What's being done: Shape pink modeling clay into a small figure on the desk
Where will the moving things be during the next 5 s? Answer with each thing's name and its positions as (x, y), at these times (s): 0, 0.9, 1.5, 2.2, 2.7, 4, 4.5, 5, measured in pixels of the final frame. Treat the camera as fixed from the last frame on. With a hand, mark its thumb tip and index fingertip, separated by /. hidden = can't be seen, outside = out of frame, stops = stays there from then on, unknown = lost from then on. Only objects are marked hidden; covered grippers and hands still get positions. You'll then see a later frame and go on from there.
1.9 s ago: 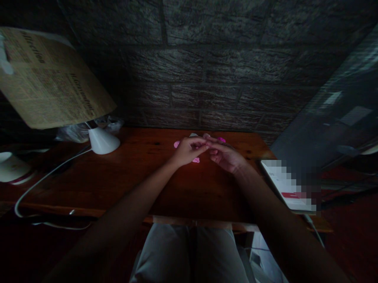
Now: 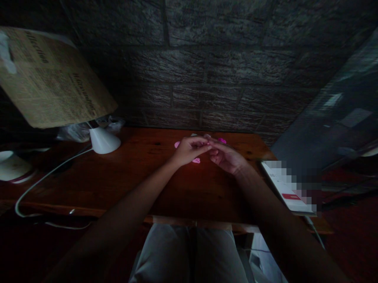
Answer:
left hand: (211, 148)/(211, 146) (209, 142)/(209, 145) (209, 145)/(208, 143) (208, 141)/(208, 145) (208, 141)/(208, 145) (206, 140)/(205, 143) stops

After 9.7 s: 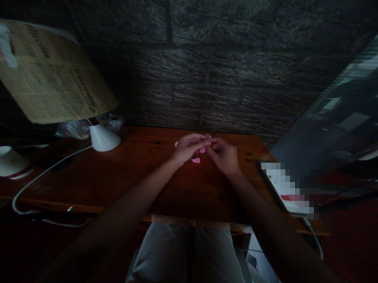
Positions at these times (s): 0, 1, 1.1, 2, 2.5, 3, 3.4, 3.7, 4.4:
small pink clay bead: (209, 143) (208, 142) (208, 142) (205, 141) (206, 159) (209, 161) stops
irregular pink clay lump: (196, 160) (196, 160) (196, 160) (196, 160) (196, 160) (199, 157) (202, 151) (202, 150) (197, 157)
left hand: (208, 142)/(207, 139) (207, 141)/(207, 138) (207, 141)/(207, 138) (205, 139)/(205, 137) (201, 153)/(201, 153) (201, 161)/(201, 162) (205, 156)/(205, 155) (204, 155)/(205, 153) (202, 152)/(204, 153)
right hand: (206, 146)/(205, 144) (206, 145)/(205, 142) (206, 145)/(205, 142) (205, 145)/(204, 139) (206, 162)/(205, 162) (212, 163)/(211, 161) (204, 157)/(201, 155) (207, 150)/(204, 150) (210, 141)/(207, 151)

